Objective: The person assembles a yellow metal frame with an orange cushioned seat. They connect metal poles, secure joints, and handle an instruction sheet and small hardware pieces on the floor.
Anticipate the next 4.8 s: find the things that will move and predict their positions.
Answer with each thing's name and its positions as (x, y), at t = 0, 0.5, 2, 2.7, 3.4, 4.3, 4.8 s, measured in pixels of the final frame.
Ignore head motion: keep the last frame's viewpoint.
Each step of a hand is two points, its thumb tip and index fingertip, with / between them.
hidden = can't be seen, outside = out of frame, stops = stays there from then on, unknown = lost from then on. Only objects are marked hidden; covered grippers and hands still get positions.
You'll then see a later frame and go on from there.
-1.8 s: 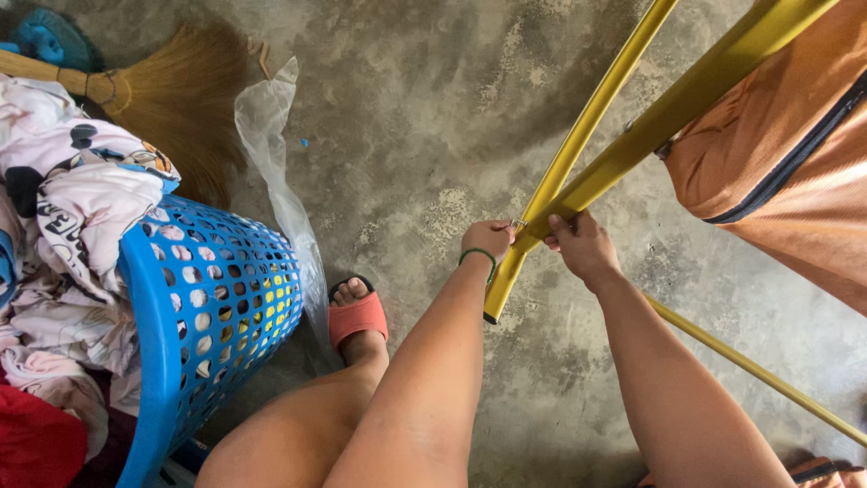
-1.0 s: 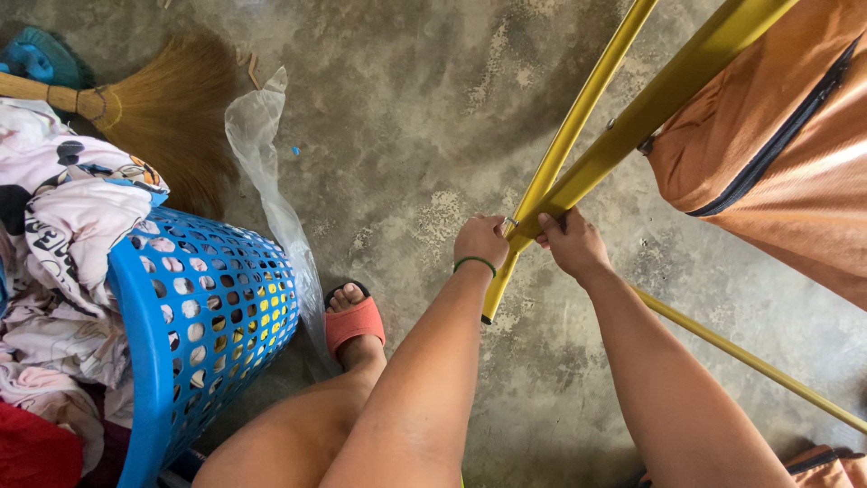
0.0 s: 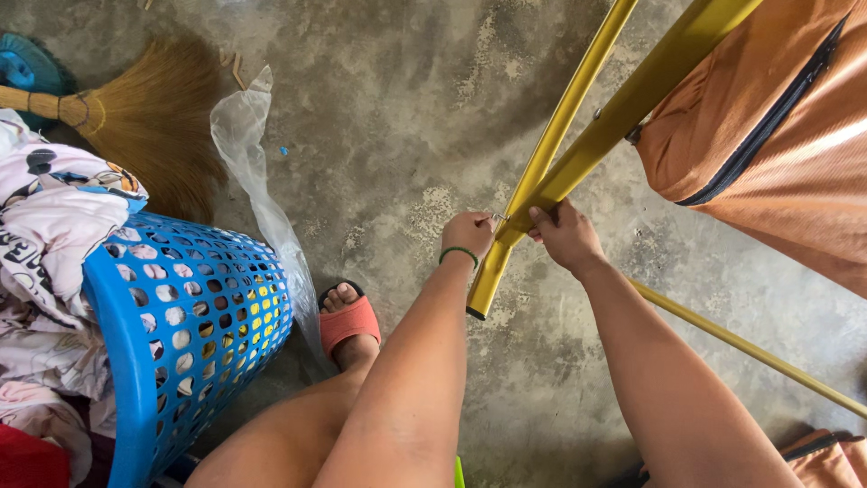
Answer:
small silver hex key: (497, 218) (500, 218) (491, 216) (498, 197) (503, 212) (497, 216) (495, 220)
left hand: (486, 223)/(491, 218) (491, 223)/(496, 222) (492, 215)/(471, 189) (499, 210)/(495, 199) (502, 213)/(487, 196) (497, 214)/(493, 214) (493, 216)/(494, 220)
right hand: (533, 210)/(539, 211) (533, 212)/(540, 211) (531, 210)/(537, 209) (530, 209)/(537, 205) (529, 210)/(535, 202) (526, 212)/(536, 201) (527, 243)/(528, 221)

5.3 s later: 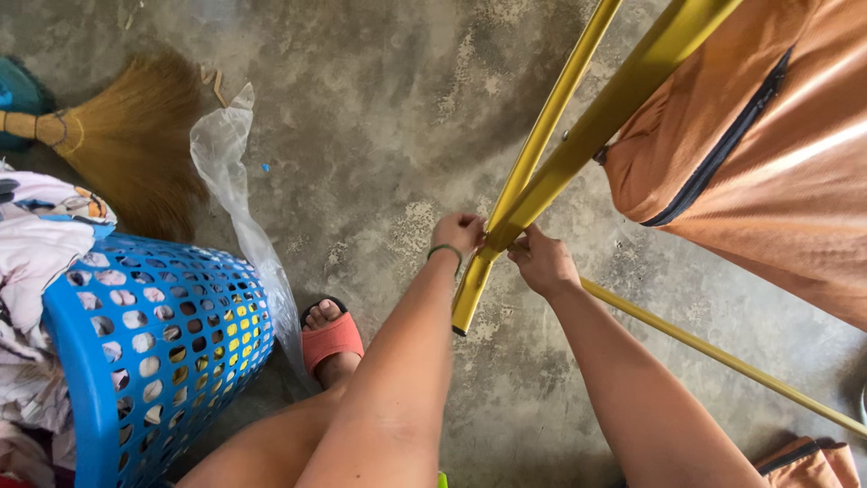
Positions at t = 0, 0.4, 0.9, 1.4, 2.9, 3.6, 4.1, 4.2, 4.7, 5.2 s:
left hand: (483, 220)/(482, 224) (479, 229)/(481, 231) (482, 223)/(481, 221) (460, 226)/(471, 225) (477, 248)/(475, 241) (471, 248)/(478, 236) (470, 238)/(481, 236) (469, 236)/(479, 238) (472, 218)/(467, 248) (459, 221)/(462, 219)
right hand: (512, 254)/(518, 226) (512, 254)/(516, 230) (510, 255)/(512, 235) (509, 251)/(511, 232) (508, 256)/(509, 235) (507, 253)/(508, 233) (509, 250)/(508, 232) (509, 250)/(508, 237) stops

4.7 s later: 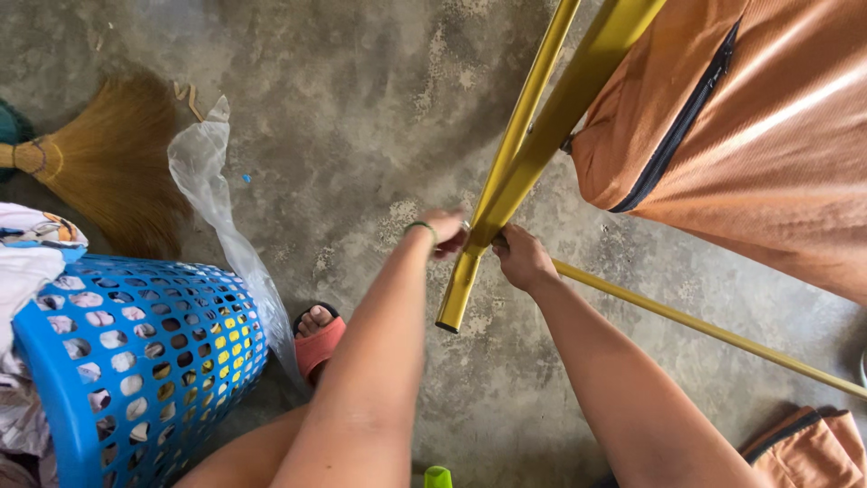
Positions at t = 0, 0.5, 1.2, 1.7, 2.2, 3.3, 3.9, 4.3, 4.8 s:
small silver hex key: (466, 226) hidden hidden hidden (450, 218) hidden (422, 248) (466, 240) (471, 239)
left hand: (461, 213)/(458, 243) (450, 216)/(453, 214) (466, 206)/(478, 191) (473, 224)/(476, 193) (451, 225)/(451, 216) (460, 302)/(457, 295) (433, 246)/(433, 246) (461, 240)/(462, 240) (470, 236)/(470, 238)
right hand: (497, 246)/(493, 231) (500, 251)/(495, 233) (496, 268)/(498, 260) (489, 247)/(486, 230) (505, 238)/(502, 239) (463, 348)/(457, 329) (501, 257)/(505, 242) (491, 246)/(500, 233) (494, 249)/(502, 236)

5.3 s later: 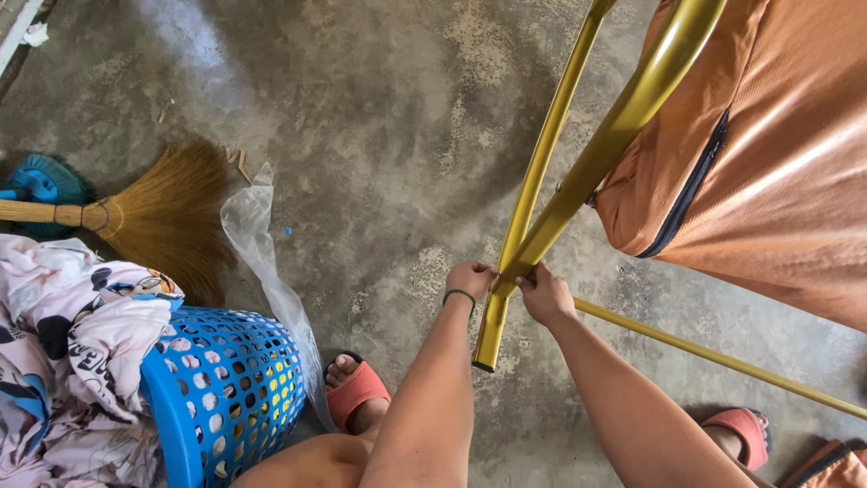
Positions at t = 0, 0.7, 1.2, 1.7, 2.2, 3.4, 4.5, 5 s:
small silver hex key: (494, 274) (493, 273) (494, 275) (494, 274) (493, 275) (495, 274) (400, 129) (400, 129)
left hand: (494, 271)/(491, 275) (494, 271)/(491, 272) (493, 273)/(492, 276) (494, 273)/(492, 270) (494, 272)/(491, 274) (494, 275)/(495, 269) (491, 285)/(490, 282) (461, 255)/(463, 257)
right hand: (520, 278)/(525, 266) (519, 279)/(525, 268) (519, 278)/(524, 268) (519, 279)/(524, 269) (519, 280)/(524, 272) (518, 281)/(524, 269) (518, 283)/(525, 273) (511, 302)/(519, 283)

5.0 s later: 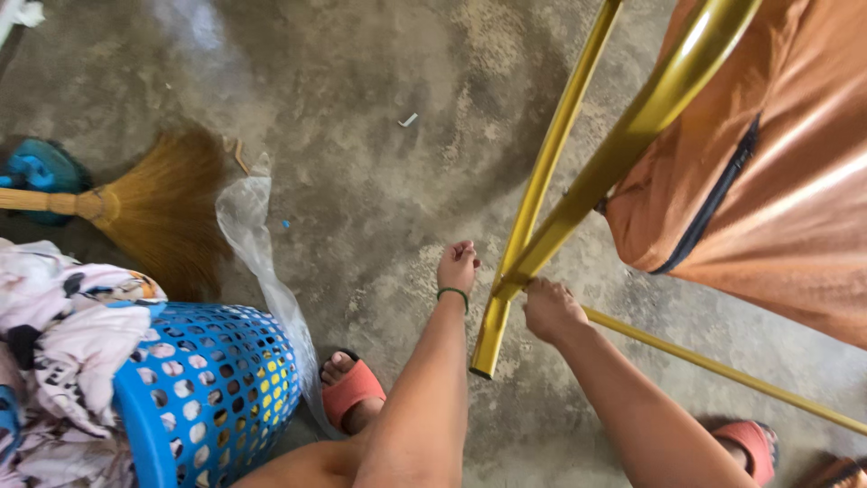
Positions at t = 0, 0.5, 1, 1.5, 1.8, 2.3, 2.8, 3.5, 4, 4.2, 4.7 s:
small silver hex key: (408, 121) (408, 121) (411, 170) (415, 218) (445, 252) (467, 245) (487, 250) stops
left hand: (469, 248)/(472, 250) (418, 186)/(418, 191) (410, 137)/(410, 116) (422, 224)/(423, 235) (459, 246)/(457, 248) (470, 255)/(469, 252) (489, 252)/(486, 247) (488, 253)/(488, 237) (486, 254)/(496, 248) (498, 256)/(493, 249) (490, 239)/(491, 245)
right hand: (520, 301)/(530, 282) (450, 243)/(448, 221) (442, 274)/(440, 257) (449, 299)/(442, 287) (513, 304)/(514, 284) (518, 309)/(523, 271) (520, 298)/(518, 267) (521, 298)/(521, 268) (523, 297)/(522, 270) stops

